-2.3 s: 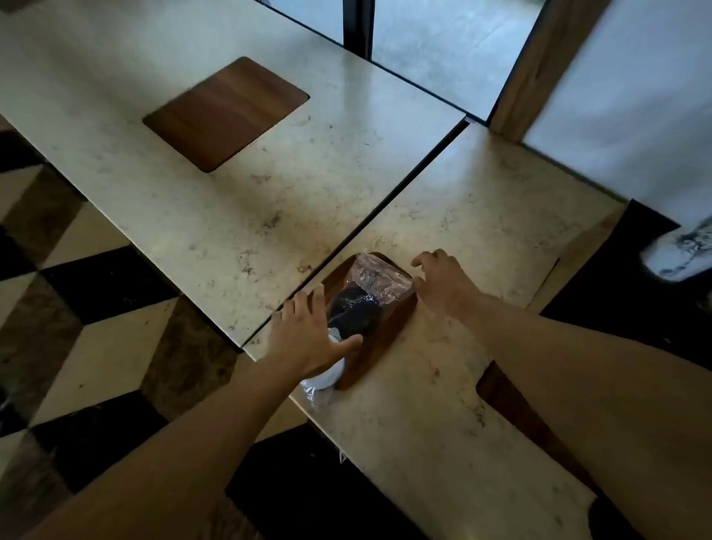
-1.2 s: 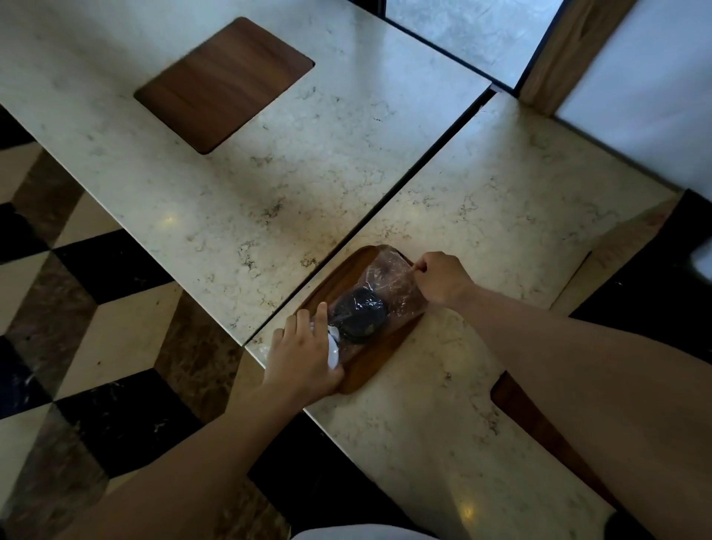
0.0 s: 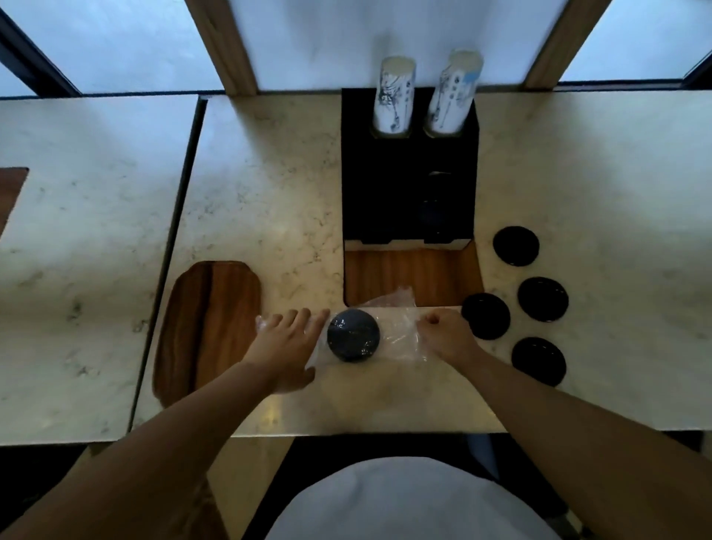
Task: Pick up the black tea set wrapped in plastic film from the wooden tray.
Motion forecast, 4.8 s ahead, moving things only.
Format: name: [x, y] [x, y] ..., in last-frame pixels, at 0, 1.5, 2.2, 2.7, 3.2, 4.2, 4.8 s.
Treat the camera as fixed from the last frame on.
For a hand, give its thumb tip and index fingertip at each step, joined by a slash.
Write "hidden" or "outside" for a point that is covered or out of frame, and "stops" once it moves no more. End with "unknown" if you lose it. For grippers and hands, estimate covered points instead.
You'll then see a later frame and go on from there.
clear plastic bag: [356, 332] [393, 340] [403, 340] [398, 340] [364, 344] [358, 344] [357, 345]
stack of black lids: [353, 335] [393, 338] [393, 338] [393, 338] [393, 338] [375, 339] [376, 341]
left hand: [320, 367]/[325, 303] [406, 352]/[376, 305] [405, 352]/[376, 307] [406, 360]/[375, 306] [365, 373]/[340, 315] stops
right hand: [422, 324]/[425, 339] [416, 333]/[424, 335] [454, 335]/[455, 341] [437, 328]/[429, 329] [409, 342]/[407, 345] [382, 343]/[388, 348] [376, 348]/[383, 348]

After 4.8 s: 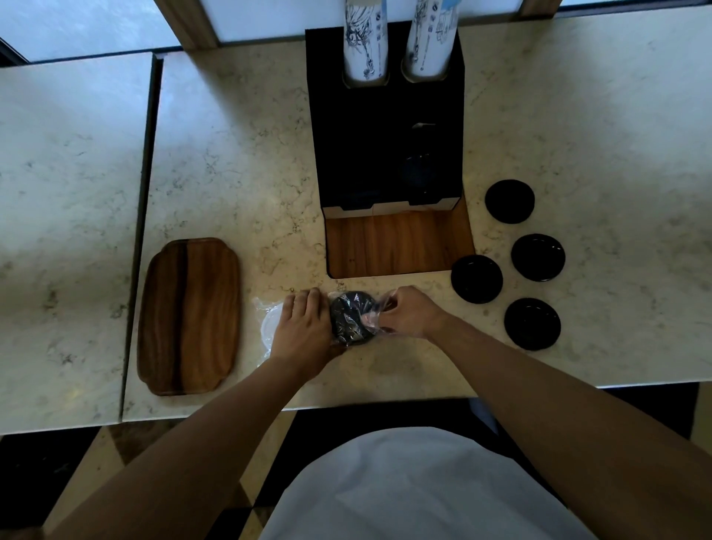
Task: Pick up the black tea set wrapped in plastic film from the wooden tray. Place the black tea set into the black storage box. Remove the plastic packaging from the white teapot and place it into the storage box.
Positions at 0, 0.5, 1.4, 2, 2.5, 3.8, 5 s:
clear plastic bag: [340, 318] [342, 317] [356, 313] [366, 303] [366, 299] [364, 300] [355, 299]
stack of black lids: [354, 316] [370, 314] [451, 239] [453, 153] [469, 131] [418, 160] [418, 162]
left hand: [351, 343]/[320, 290] [353, 341]/[323, 290] [353, 343]/[326, 289] [374, 321]/[343, 264] [371, 317]/[344, 267] [371, 314]/[345, 275] [355, 341]/[322, 280]
right hand: [361, 320]/[370, 319] [385, 313]/[389, 314] [467, 239]/[464, 242] [470, 144]/[466, 146] [485, 125]/[478, 134] [433, 147]/[433, 141] [445, 219]/[437, 221]

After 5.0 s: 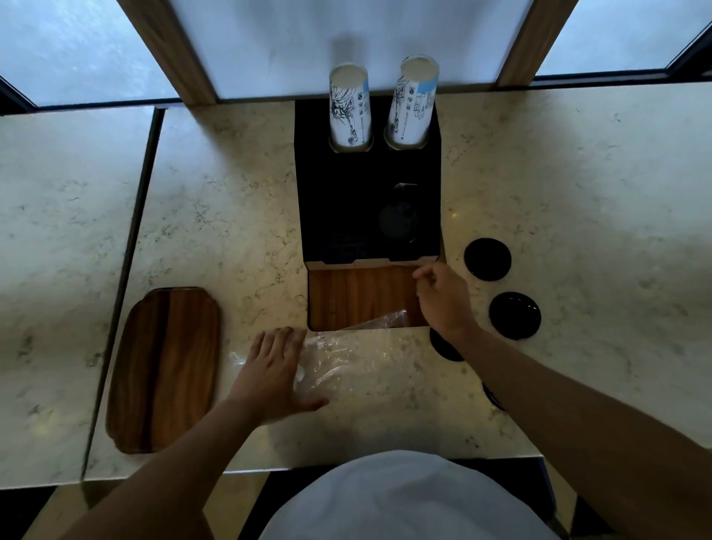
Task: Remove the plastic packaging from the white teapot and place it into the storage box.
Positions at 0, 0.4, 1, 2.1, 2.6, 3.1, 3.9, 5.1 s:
clear plastic bag: [334, 354] [334, 358] [326, 355] [338, 347] [343, 343] [357, 348] [356, 363] [314, 370]
stack of white lids: hidden [285, 377] [276, 378] [293, 365] [298, 362] [314, 367] [320, 373] [350, 368]
left hand: [331, 400]/[302, 332] [312, 412]/[283, 333] [277, 423]/[253, 352] [278, 400]/[258, 343] [300, 402]/[265, 342] [316, 398]/[273, 352] [317, 402]/[273, 352] [278, 392]/[285, 364]
right hand: [422, 278]/[415, 279] [403, 334]/[390, 337] [347, 376]/[321, 360] [306, 354]/[306, 354] [313, 353]/[314, 348] [317, 372]/[318, 358] [370, 375]/[344, 368] [362, 373]/[367, 362]

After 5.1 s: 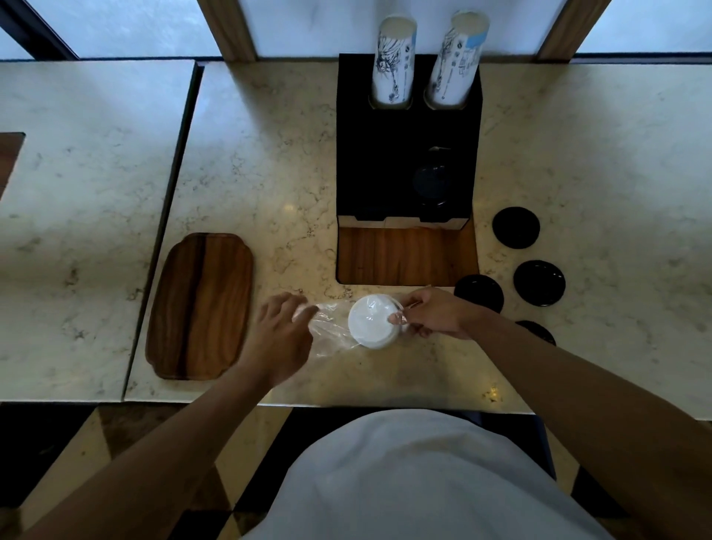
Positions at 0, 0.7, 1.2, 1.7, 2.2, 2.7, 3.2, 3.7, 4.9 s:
clear plastic bag: [336, 326] [338, 330] [283, 304] [291, 271] stops
stack of white lids: [375, 321] [390, 297] [388, 272] [381, 273] [378, 247] [371, 193] stops
left hand: [309, 332]/[315, 309] [323, 356]/[337, 331] [283, 334]/[277, 314] [311, 287]/[305, 289] [357, 249]/[356, 255] [350, 196]/[346, 193] [354, 169]/[353, 187] [346, 156]/[364, 182] [348, 165]/[356, 185]
right hand: [389, 321]/[393, 314] [404, 291]/[406, 284] [406, 269]/[408, 270] [397, 270]/[402, 268] [394, 246]/[405, 244] [386, 192]/[395, 191] [381, 185]/[393, 175] [370, 195]/[388, 182] [377, 185]/[391, 168]

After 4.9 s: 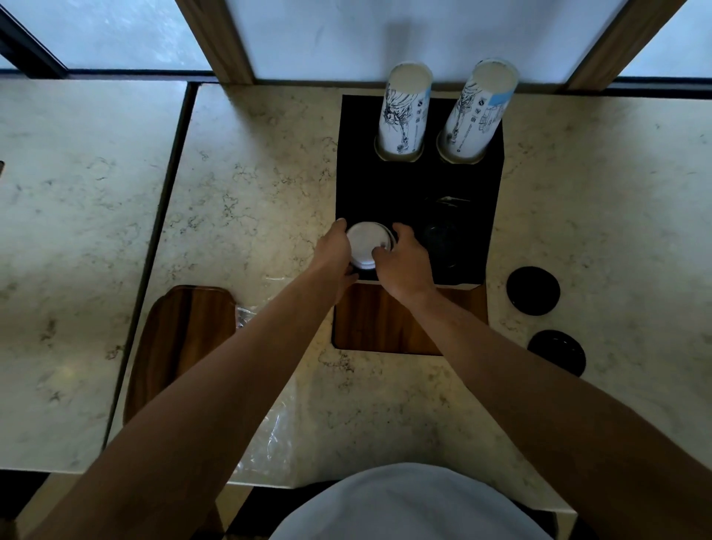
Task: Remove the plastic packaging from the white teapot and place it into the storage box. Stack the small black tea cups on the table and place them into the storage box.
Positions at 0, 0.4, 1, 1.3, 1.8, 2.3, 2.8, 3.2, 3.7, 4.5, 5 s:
round black lid: [496, 388] [496, 388] [496, 388] [496, 388] [509, 389] [510, 387] [499, 400] [484, 404] [505, 417] [484, 411] hidden
round black lid: [555, 424] [555, 424] [555, 424] [555, 424] [555, 424] [555, 424] [555, 424] [555, 424] [540, 428] [492, 392] [484, 386]
left hand: [348, 224]/[357, 241] [351, 265]/[343, 253] [377, 311]/[370, 292] [433, 327]/[432, 315] [471, 358]/[470, 363] [477, 358]/[481, 361] [467, 387]/[464, 379] [467, 380]/[465, 370] [491, 387]/[482, 377] [470, 346]/[472, 368] [484, 388]/[481, 368]
right hand: [379, 247]/[396, 224] [386, 269]/[403, 246] [427, 319]/[444, 292] [490, 343]/[508, 323] [516, 379]/[523, 363] [507, 377]/[518, 362] [497, 379]/[505, 363] [484, 385]/[493, 378] [528, 434]/[564, 411] [482, 414]/[525, 360] [478, 412]/[512, 359]

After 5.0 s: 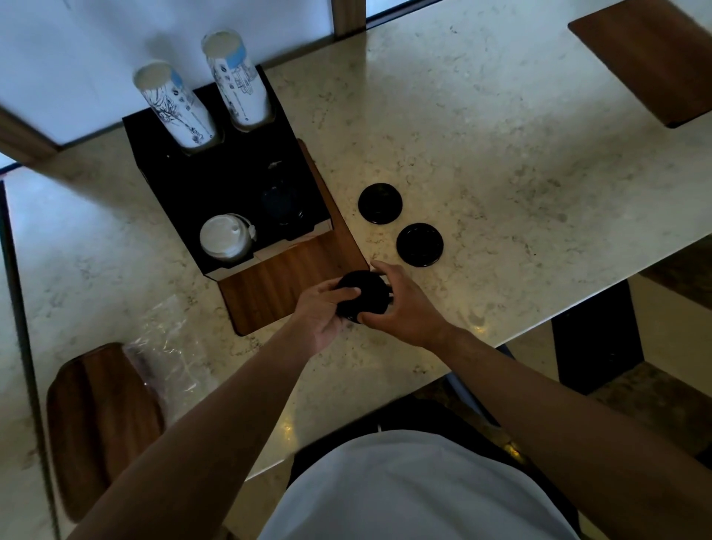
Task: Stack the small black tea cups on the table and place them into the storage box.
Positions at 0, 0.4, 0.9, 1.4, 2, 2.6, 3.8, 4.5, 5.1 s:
round black lid: [364, 295] [374, 279] [382, 262] [365, 268] hidden hidden hidden hidden hidden
round black lid: [419, 245] [419, 245] [417, 242] [413, 247] [348, 284] [333, 302] [326, 280] [320, 281] hidden
round black lid: [380, 204] [380, 204] [380, 204] [380, 204] [380, 204] [380, 204] [377, 203] [346, 232] [314, 297]
left hand: [361, 296]/[359, 284] [368, 283]/[366, 269] [379, 270]/[371, 257] [356, 275]/[354, 259] [330, 275]/[337, 277] [326, 300]/[325, 290] [311, 278]/[315, 270] [305, 276]/[308, 270] [304, 294]/[311, 289]
right hand: [359, 315]/[372, 262] [384, 266]/[385, 258] [412, 240]/[409, 239] [405, 263]/[418, 233] [343, 309]/[353, 258] [338, 285]/[344, 273] [371, 218]/[384, 189] [329, 246]/[346, 206] [301, 322]/[306, 270]

